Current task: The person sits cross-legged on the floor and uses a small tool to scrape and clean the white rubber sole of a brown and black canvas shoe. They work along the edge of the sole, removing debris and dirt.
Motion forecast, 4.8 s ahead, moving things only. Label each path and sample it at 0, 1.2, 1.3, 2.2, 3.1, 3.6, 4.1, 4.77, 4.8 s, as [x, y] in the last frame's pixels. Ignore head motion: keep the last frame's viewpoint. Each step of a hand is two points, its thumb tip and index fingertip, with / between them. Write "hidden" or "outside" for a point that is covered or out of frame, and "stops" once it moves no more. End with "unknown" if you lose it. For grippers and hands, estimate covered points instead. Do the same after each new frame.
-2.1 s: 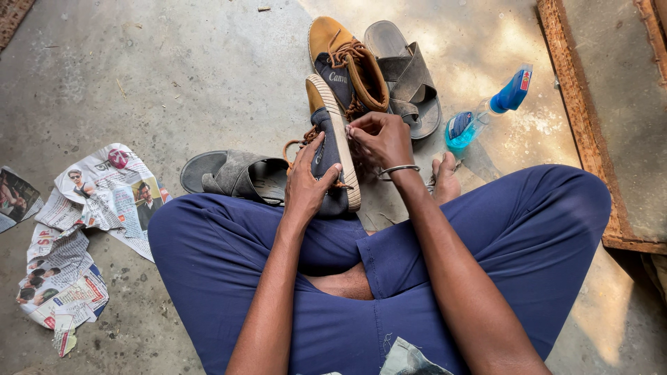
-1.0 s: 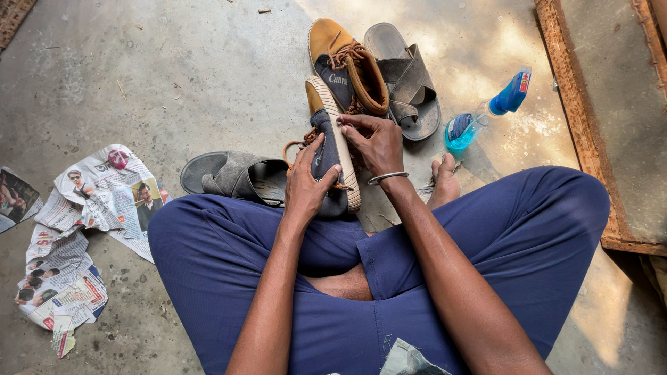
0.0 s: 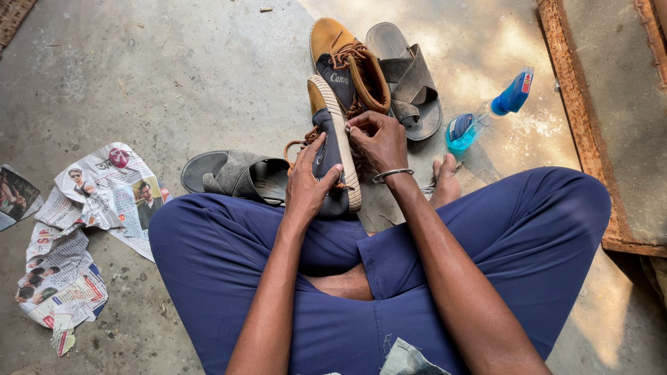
small scraping tool: [348, 128] [346, 135] [347, 135] [350, 168] [350, 148] [348, 121] [343, 124] stops
right hand: [351, 128]/[351, 125] [354, 136]/[349, 128] [357, 136]/[351, 130] [354, 166]/[357, 158] [354, 148]/[356, 142] [351, 123]/[355, 121] [343, 126]/[345, 117] [342, 129]/[348, 123] [342, 129]/[350, 125]

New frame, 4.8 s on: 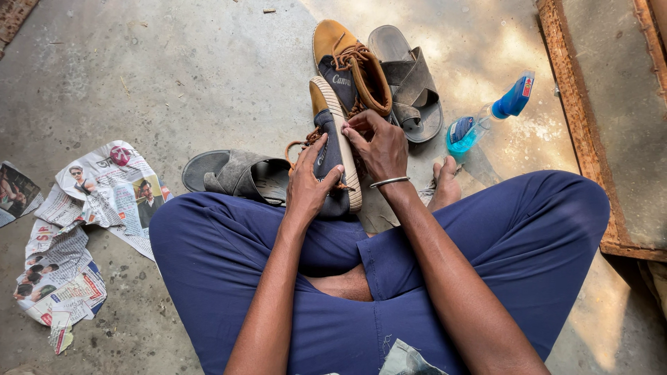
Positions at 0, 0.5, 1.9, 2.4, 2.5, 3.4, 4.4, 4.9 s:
brown and black canvas shoe: [335, 147] [334, 147] [311, 141] [323, 147] [321, 149] [319, 145] [324, 147] [322, 149]
pink patterned rag: [365, 164] [365, 164] [376, 156] [367, 165] [364, 167] [345, 145] [354, 151] [354, 140]
left hand: [344, 170]/[325, 137] [344, 169]/[325, 135] [293, 159]/[298, 135] [304, 165]/[310, 138] [300, 163]/[308, 140] [337, 169]/[321, 141] [337, 179]/[320, 139] [337, 173]/[313, 131]
right hand: [344, 129]/[353, 125] [360, 187]/[367, 191] [381, 113]/[372, 128] [351, 148]/[355, 130] [349, 154]/[354, 127] [335, 154]/[343, 146] [338, 152]/[340, 149] [345, 134]/[349, 130]

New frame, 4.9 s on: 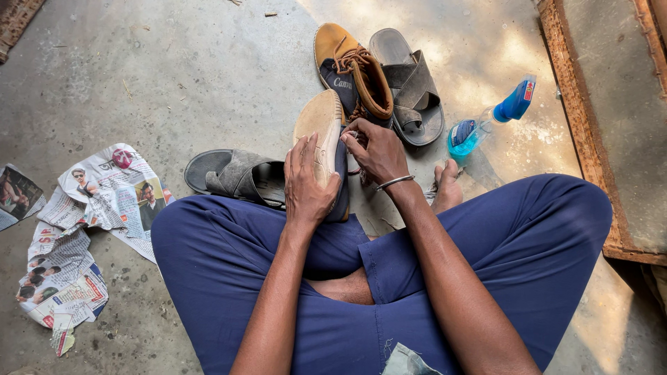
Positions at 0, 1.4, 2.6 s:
pink patterned rag: [353, 144] [337, 162] [350, 133]
right hand: [345, 137]/[348, 133] [338, 168]/[329, 160] [350, 139]/[354, 121]

